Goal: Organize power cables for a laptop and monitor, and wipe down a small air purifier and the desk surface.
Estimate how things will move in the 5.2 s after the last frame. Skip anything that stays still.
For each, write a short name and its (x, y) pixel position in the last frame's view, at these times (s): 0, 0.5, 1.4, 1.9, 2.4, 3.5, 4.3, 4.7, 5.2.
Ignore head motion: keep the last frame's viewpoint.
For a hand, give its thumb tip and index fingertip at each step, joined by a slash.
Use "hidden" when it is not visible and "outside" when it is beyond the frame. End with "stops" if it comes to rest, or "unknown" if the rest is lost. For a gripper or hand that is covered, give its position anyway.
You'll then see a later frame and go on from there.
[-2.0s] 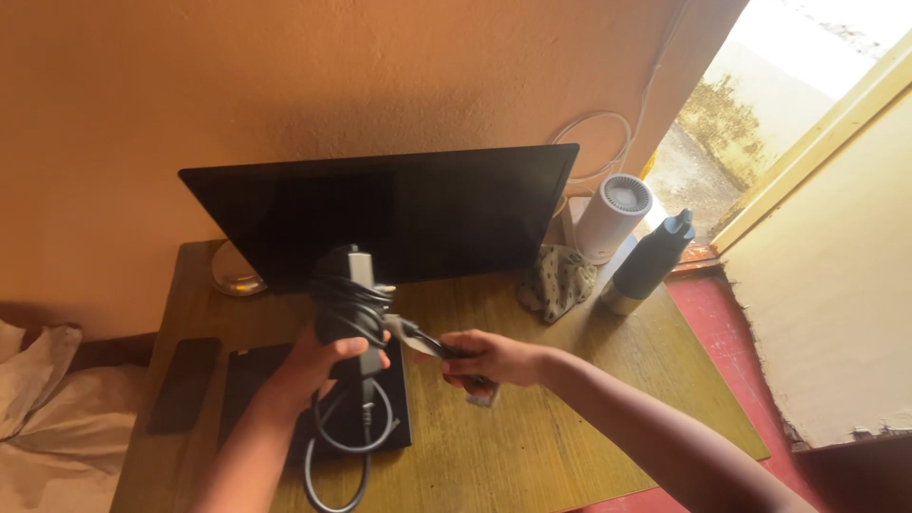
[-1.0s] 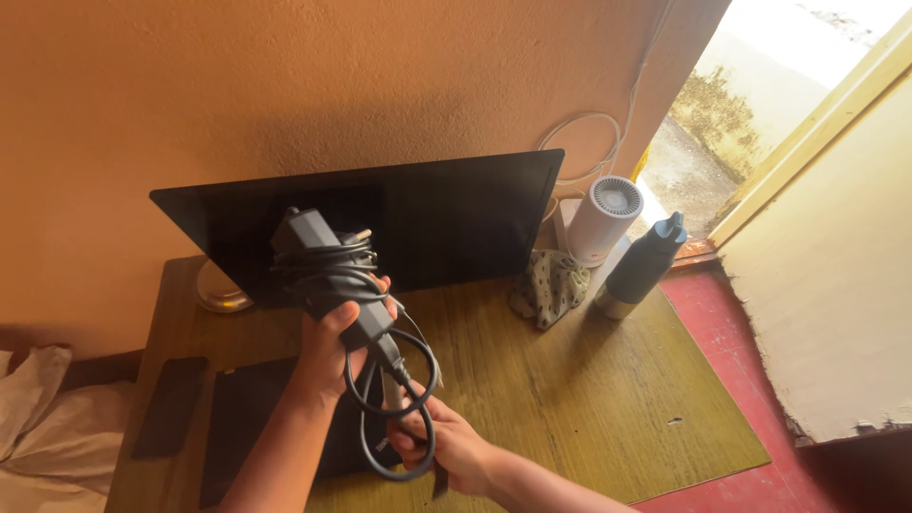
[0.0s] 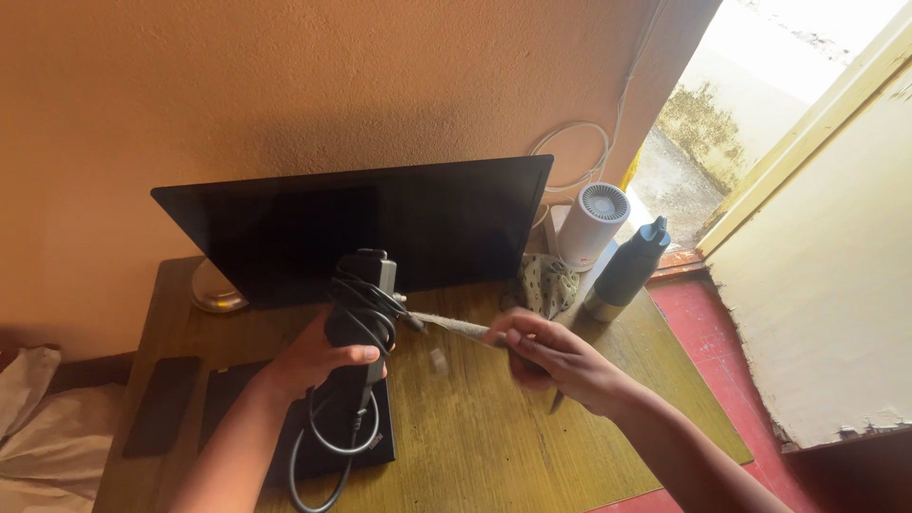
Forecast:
black laptop charger with coiled cable and grey strap: (361, 316) (384, 293) (524, 331) (604, 380) (581, 370) (544, 356) (597, 363) (639, 396) (580, 405)
left hand: (371, 353)/(380, 323) (402, 327)/(398, 297) (520, 369)/(503, 309) (581, 432)/(560, 386) (580, 438)/(578, 379) (536, 396)/(579, 353) (621, 384)/(599, 365) (611, 443)/(599, 393) (588, 415)/(575, 397)
right hand: (510, 332)/(490, 338) (516, 323)/(513, 321) (563, 302)/(566, 295) (578, 315)/(569, 301) (589, 327)/(571, 329) (598, 351)/(592, 351) (580, 333)/(561, 340) (638, 319)/(607, 354) (562, 360)/(554, 371)

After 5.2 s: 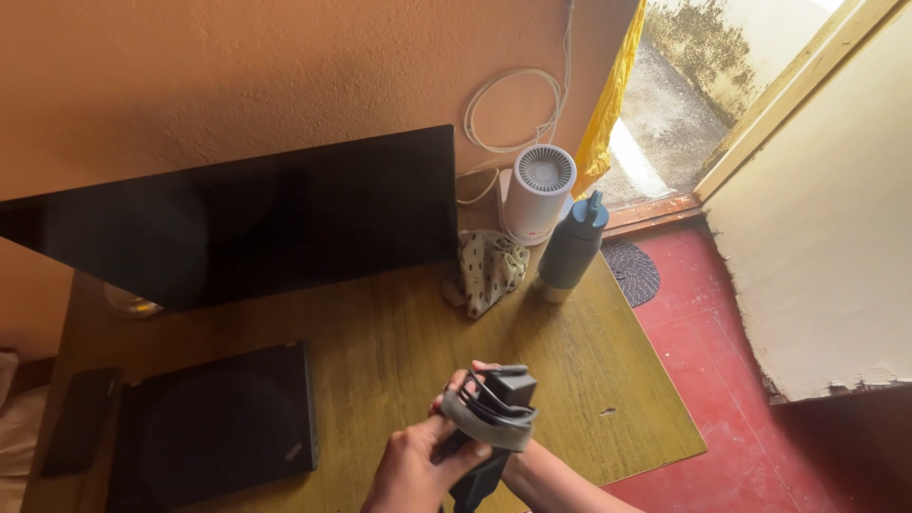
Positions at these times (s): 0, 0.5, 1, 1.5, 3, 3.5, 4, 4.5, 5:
black laptop charger with coiled cable and grey strap: (487, 425) (447, 362) (438, 307) (393, 302) (345, 327) (366, 334) (387, 368) (426, 382) (427, 359)
left hand: (484, 444)/(481, 416) (421, 361)/(437, 365) (408, 340)/(399, 304) (393, 347)/(368, 277) (324, 339)/(328, 268) (351, 329)/(360, 271) (381, 359)/(399, 300) (413, 375)/(433, 324) (407, 357)/(443, 362)
right hand: (480, 367)/(465, 383) (460, 333)/(433, 333) (469, 290)/(433, 281) (444, 275)/(430, 284) (408, 328)/(388, 326) (408, 324)/(402, 320) (421, 371)/(414, 325) (445, 368)/(424, 319) (461, 348)/(446, 292)

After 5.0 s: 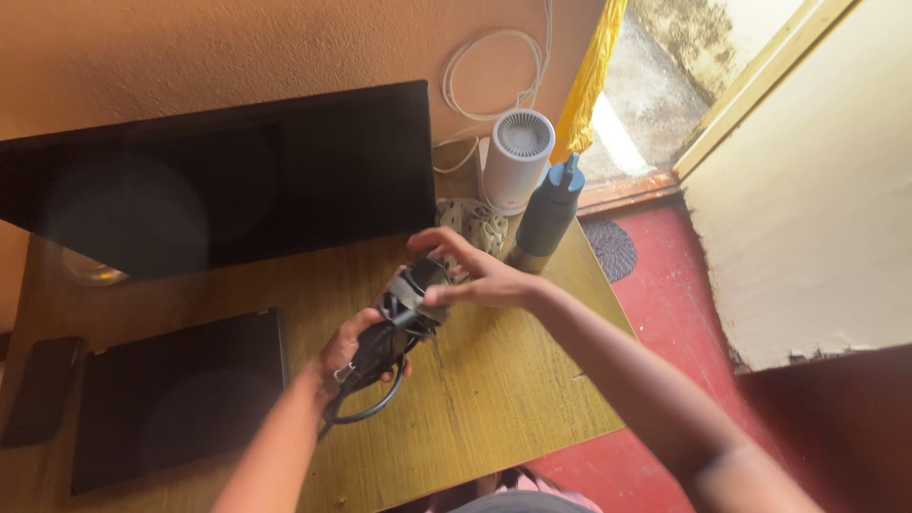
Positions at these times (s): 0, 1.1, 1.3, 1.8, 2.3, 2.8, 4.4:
black laptop charger with coiled cable and grey strap: (399, 313) (347, 346) (283, 369) (77, 511) (52, 502) (50, 498) (51, 478)
left hand: (379, 312)/(415, 320) (333, 372)/(316, 343) (305, 388)/(273, 366) (111, 511)/(75, 512) (98, 491)/outside (77, 497)/outside (103, 475)/(49, 484)
right hand: (432, 298)/(418, 246) (365, 339)/(349, 328) (292, 373)/(296, 337) (100, 509)/(114, 447) (174, 474)/(105, 467) (161, 477)/(102, 454) (442, 322)/(432, 291)

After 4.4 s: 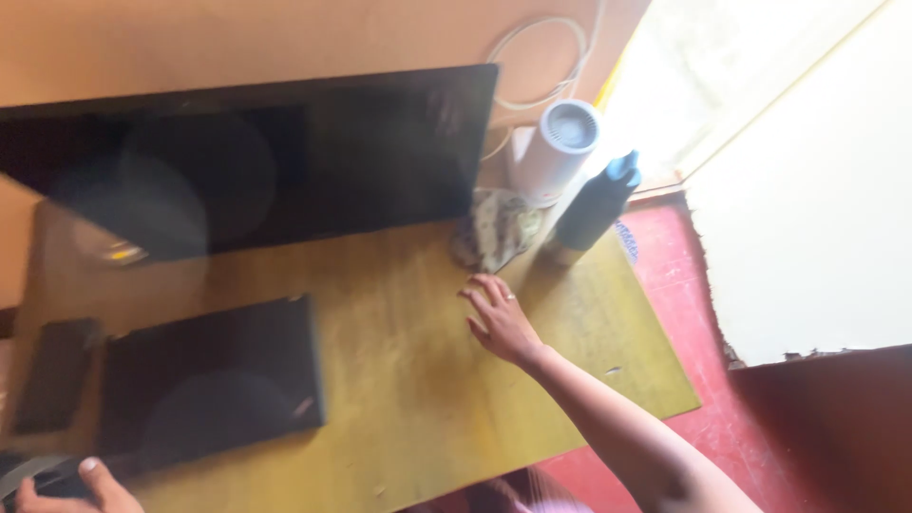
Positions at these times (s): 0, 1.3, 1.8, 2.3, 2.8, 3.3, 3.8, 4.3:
grey-green patterned cloth: (494, 229) (706, 222) (632, 171) (623, 124) (621, 120) (589, 123) (602, 122) (640, 157)
blue water bottle: (591, 211) (561, 213) (476, 256) (397, 297) stops
left hand: (97, 477)/(37, 488) (592, 232)/(556, 200) unknown
right hand: (465, 320)/(457, 289) (734, 228)/(713, 210) (650, 168)/(638, 162) (620, 148)/(623, 115) (624, 139)/(621, 114) (591, 149)/(586, 136) (598, 141)/(610, 113) (648, 173)/(643, 155)

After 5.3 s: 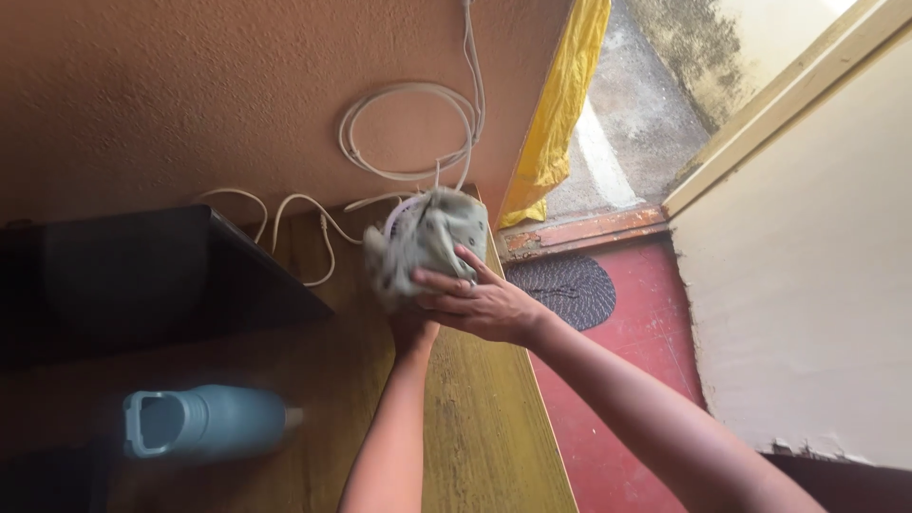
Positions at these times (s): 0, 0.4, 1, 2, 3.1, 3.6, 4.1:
grey-green patterned cloth: (425, 248) (472, 282) (418, 230) (494, 266) (521, 250) (493, 386) (428, 220)
left hand: (426, 283)/(409, 264) (451, 294)/(392, 257) (447, 285)/(404, 254) (457, 306)/(431, 279) (455, 331)/(428, 315) (429, 354)/(406, 329) (403, 376)/(396, 357)
right hand: (452, 319)/(428, 316) (497, 332)/(464, 312) (408, 309)/(386, 287) (486, 283)/(494, 248) (544, 247)/(547, 227) (536, 376)/(510, 351) (387, 244)/(395, 224)

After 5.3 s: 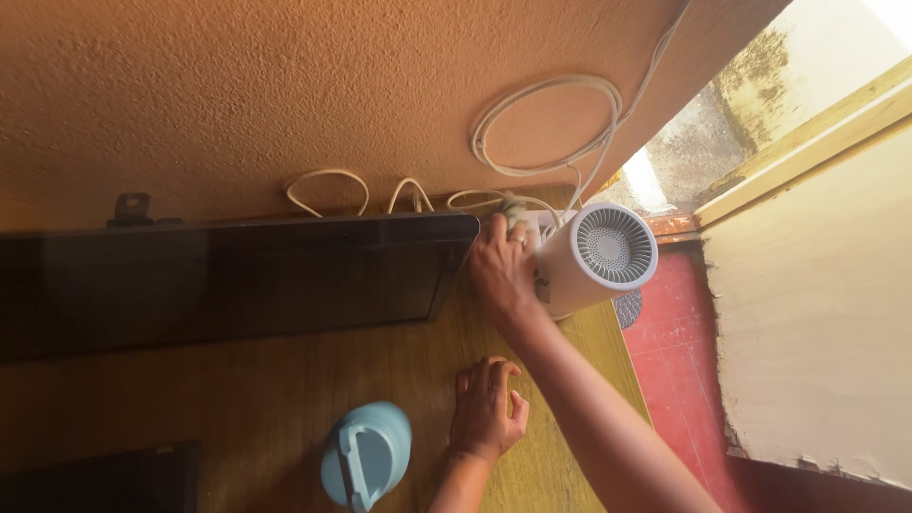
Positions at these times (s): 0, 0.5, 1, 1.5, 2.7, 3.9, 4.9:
grey-green patterned cloth: (513, 217) (493, 243) (624, 343) (618, 287) (614, 279) (604, 211) (563, 194)
left hand: (514, 396)/(513, 369) (515, 396)/(513, 370) (509, 390)/(506, 374) (597, 290)/(545, 237) (550, 301)/(517, 274) (525, 323)/(502, 306) (589, 306)/(531, 283)
right hand: (485, 247)/(492, 238) (475, 281)/(465, 260) (630, 346)/(619, 340) (578, 301)/(631, 294) (607, 336)/(611, 310) (606, 246)/(593, 227) (577, 234)/(550, 220)

